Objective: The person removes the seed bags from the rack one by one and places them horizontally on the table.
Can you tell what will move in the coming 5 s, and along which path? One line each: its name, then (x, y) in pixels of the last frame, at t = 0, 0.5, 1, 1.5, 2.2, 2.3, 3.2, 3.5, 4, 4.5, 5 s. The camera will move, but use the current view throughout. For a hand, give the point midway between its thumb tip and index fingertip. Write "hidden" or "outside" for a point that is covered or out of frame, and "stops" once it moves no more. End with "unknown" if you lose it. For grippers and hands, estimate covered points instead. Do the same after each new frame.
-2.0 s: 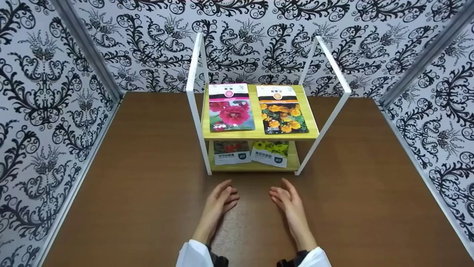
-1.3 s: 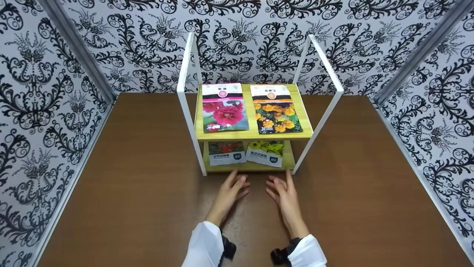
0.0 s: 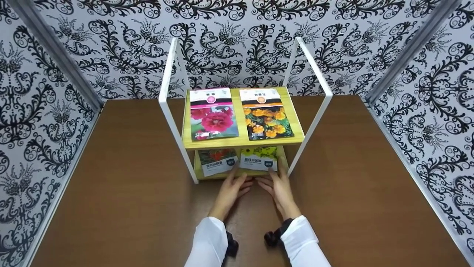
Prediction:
yellow sunflower seed packet: (258, 154) (259, 154) (259, 155) (259, 156) (258, 164) (260, 166) (258, 178) (262, 183) (262, 189) (262, 195) (258, 201)
left hand: (242, 169) (239, 171) (242, 171) (242, 173) (242, 176) (244, 177) (241, 190) (243, 192) (242, 198) (240, 207) (238, 216)
right hand: (278, 164) (277, 166) (277, 166) (275, 170) (279, 183) (280, 185) (278, 192) (280, 194) (281, 196) (279, 201) (278, 208)

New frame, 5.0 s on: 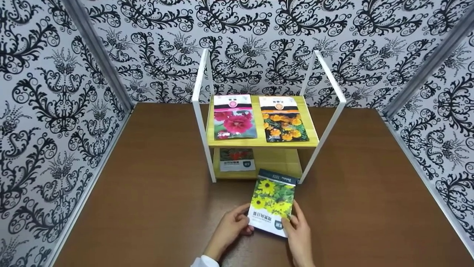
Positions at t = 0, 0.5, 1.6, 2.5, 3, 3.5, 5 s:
yellow sunflower seed packet: (272, 202) (263, 207) (230, 209) (219, 212) (206, 211) (199, 212) (202, 212)
left hand: (251, 214) (242, 220) (210, 226) (201, 231) (189, 228) (181, 229) (194, 216)
right hand: (290, 210) (281, 214) (248, 214) (236, 217) (223, 214) (217, 215) (231, 203)

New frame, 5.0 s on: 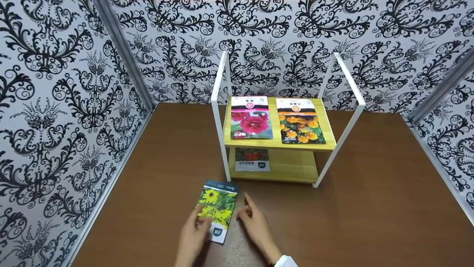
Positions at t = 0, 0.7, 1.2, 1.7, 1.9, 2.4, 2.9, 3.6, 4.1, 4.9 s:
red flower seed packet with dark teal top: (252, 156) (252, 156) (252, 156) (252, 156) (252, 156) (252, 156) (252, 156) (252, 156) (257, 158) (260, 164)
left hand: (209, 213) (252, 208) (259, 202) (256, 192) (254, 189) (252, 185) (248, 180) (246, 179) (248, 182) (248, 186)
right hand: (245, 202) (268, 194) (279, 188) (280, 184) (279, 183) (276, 180) (272, 177) (269, 174) (273, 179) (277, 183)

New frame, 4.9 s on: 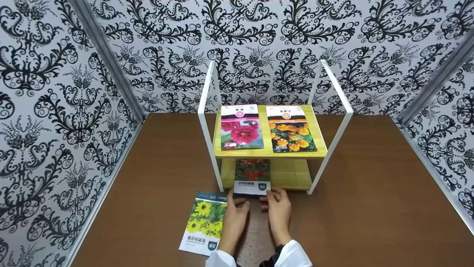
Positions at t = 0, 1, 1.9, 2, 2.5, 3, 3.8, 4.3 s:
red flower seed packet with dark teal top: (253, 174) (258, 186) (259, 198) (258, 200) (256, 209) (251, 215) (251, 220) (249, 221)
left hand: (242, 197) (247, 206) (244, 213) (242, 215) (237, 223) (233, 228) stops
right hand: (271, 191) (278, 201) (278, 211) (277, 211) (276, 210) (272, 212) (271, 216) (270, 217)

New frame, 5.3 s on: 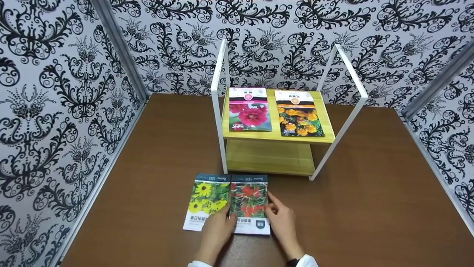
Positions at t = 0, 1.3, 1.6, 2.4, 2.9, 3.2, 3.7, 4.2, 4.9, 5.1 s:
left hand: (235, 209) (235, 208) (235, 207) (239, 204) (250, 188) (268, 175) (284, 162) (287, 159) (289, 148) (288, 144)
right hand: (268, 201) (262, 204) (263, 205) (268, 200) (279, 190) (292, 176) (321, 151) (324, 143) (324, 138) (324, 135)

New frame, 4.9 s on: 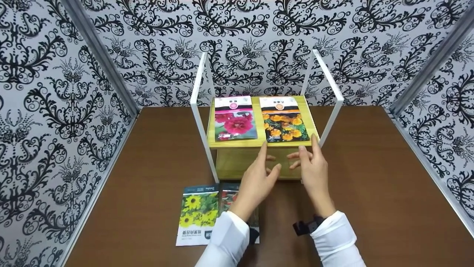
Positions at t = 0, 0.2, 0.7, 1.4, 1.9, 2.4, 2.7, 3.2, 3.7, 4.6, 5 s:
orange marigold seed packet: (284, 119) (284, 119) (283, 119) (284, 122) (283, 127) (285, 133) (286, 138) (286, 145) (284, 155) (286, 172) (288, 178)
left hand: (274, 154) (273, 150) (274, 143) (273, 144) (272, 150) (270, 152) (269, 151) (270, 154) (268, 161) (263, 169) (265, 177)
right hand: (309, 141) (308, 139) (307, 135) (308, 140) (308, 144) (310, 149) (312, 153) (313, 157) (309, 158) (309, 172) (311, 179)

